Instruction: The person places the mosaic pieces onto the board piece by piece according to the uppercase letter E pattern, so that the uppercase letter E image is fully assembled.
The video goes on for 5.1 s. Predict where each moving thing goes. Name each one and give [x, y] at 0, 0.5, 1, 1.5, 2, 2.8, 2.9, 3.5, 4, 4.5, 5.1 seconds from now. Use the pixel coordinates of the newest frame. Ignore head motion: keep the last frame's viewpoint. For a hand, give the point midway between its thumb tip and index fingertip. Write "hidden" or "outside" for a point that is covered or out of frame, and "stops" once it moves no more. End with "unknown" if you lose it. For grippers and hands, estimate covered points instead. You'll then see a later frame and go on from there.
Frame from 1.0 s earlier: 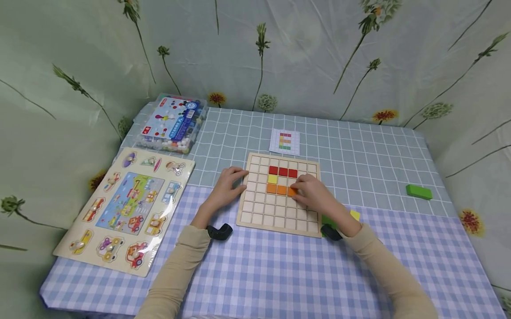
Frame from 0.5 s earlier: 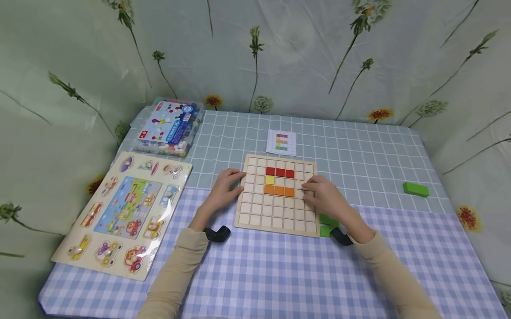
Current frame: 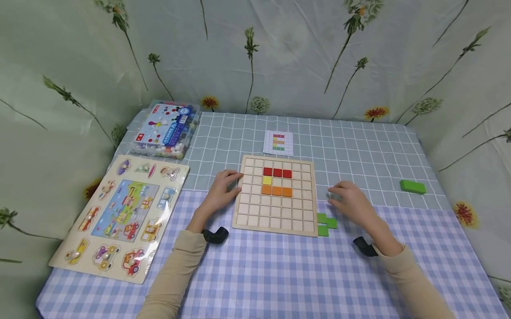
yellow square tile: hidden hidden hidden [349, 213] [332, 204] [282, 197] [279, 198] [268, 199] stops
right hand: [328, 197] [343, 207] [343, 210] [347, 214] [330, 206] [279, 201] [275, 200] [265, 201] [261, 201] [270, 202] [300, 207]

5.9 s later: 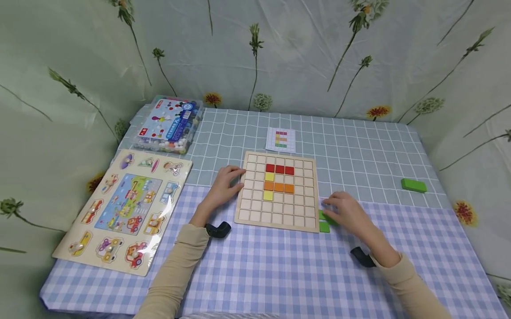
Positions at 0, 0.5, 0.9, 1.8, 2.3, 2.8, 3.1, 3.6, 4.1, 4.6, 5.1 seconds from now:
green square tile: [323, 214] [323, 214] [326, 209] [284, 206] [271, 205] [268, 207] stops
right hand: [322, 209] [322, 216] [325, 211] [283, 208] [269, 208] [265, 210] [263, 209] [277, 209] [306, 216] [319, 221] [320, 229]

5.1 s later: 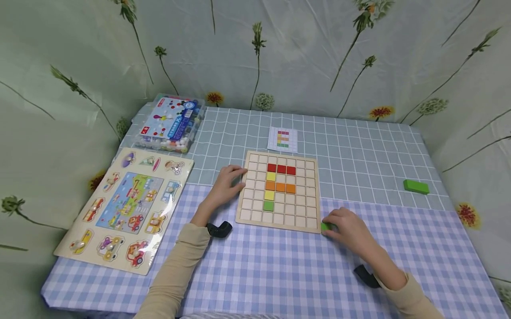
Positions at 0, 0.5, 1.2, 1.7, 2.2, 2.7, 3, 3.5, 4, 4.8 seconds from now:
green square tile: [326, 227] [327, 225] [306, 215] [287, 210] [282, 208] stops
right hand: [322, 230] [324, 229] [302, 218] [284, 212] [278, 210] [275, 209] [294, 208] [330, 213] [332, 216] unknown

